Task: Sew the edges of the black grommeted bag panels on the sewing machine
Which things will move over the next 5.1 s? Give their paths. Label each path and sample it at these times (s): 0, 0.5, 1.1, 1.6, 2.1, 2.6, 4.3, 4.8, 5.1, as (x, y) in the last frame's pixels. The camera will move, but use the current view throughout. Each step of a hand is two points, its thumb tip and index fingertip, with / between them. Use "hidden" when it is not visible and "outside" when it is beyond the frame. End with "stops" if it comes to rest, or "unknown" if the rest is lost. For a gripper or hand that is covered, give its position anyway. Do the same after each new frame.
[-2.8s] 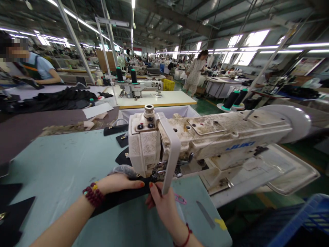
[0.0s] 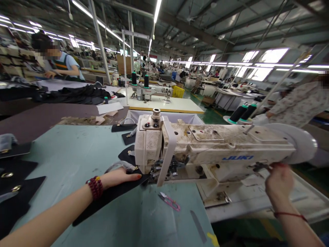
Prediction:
black bag panel with wrapped handle: (111, 192) (113, 195) (126, 203) (125, 205) (130, 202) (131, 204) (132, 201) (132, 202) (134, 206)
left hand: (140, 176)/(140, 174) (141, 175)/(141, 178) (138, 183)/(141, 193) (140, 177)/(146, 172) unknown
right hand: (291, 159)/(276, 165) (303, 151)/(294, 156) (234, 186)/(225, 181) (141, 183)/(140, 197) (146, 180)/(142, 195) (147, 181)/(145, 195) unknown

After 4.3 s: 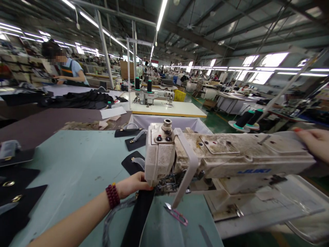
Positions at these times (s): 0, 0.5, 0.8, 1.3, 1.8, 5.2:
black bag panel with wrapped handle: (139, 216) (139, 218) (141, 222) (147, 225) (147, 223) outside
left hand: (155, 188)/(158, 188) (156, 189)/(159, 189) (157, 190)/(158, 191) (156, 193)/(155, 194) (155, 190)/(157, 191) (124, 225)/(109, 194)

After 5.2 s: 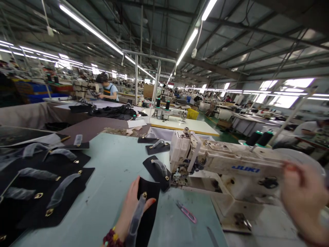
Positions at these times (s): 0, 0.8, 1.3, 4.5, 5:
black bag panel with wrapped handle: (143, 214) (139, 216) (143, 222) (158, 159) (158, 159)
black bag panel with wrapped handle: (61, 196) (61, 196) (61, 196) (71, 195) (121, 238)
left hand: (151, 196)/(140, 176) (120, 222)/(127, 212) (124, 238)/(132, 224) (64, 196)/(63, 188) (115, 229)/(129, 226)
right hand: (258, 182)/(252, 175) (149, 210)/(148, 209) (154, 212)/(153, 206) unknown

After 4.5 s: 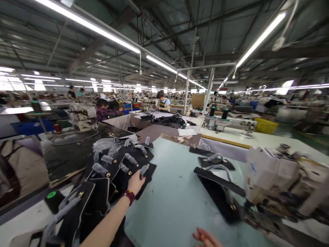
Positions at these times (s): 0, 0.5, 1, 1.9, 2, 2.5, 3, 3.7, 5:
black bag panel with wrapped handle: (142, 178) outside outside outside (217, 246) (212, 231) (225, 198) (227, 188) (228, 186)
left hand: (146, 177)/(145, 171) (190, 227)/(205, 234) (211, 240)/(211, 231) (219, 242)/(212, 229) (218, 245)/(210, 232) (209, 232)/(207, 225) (226, 196)/(221, 191) (231, 187)/(230, 185) (235, 192)/(234, 197)

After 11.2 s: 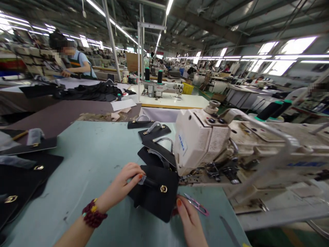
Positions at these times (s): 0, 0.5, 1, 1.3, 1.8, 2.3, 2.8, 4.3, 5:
left hand: (142, 175)/(146, 178) (135, 175)/(146, 173) (141, 188)/(143, 182) (138, 190)/(142, 186) (137, 192)/(141, 180) (133, 194)/(134, 187) (128, 186)/(129, 188) (125, 189)/(128, 191) (125, 187)/(127, 189)
right hand: (177, 201)/(169, 199) (169, 197)/(163, 193) (171, 198)/(165, 191) stops

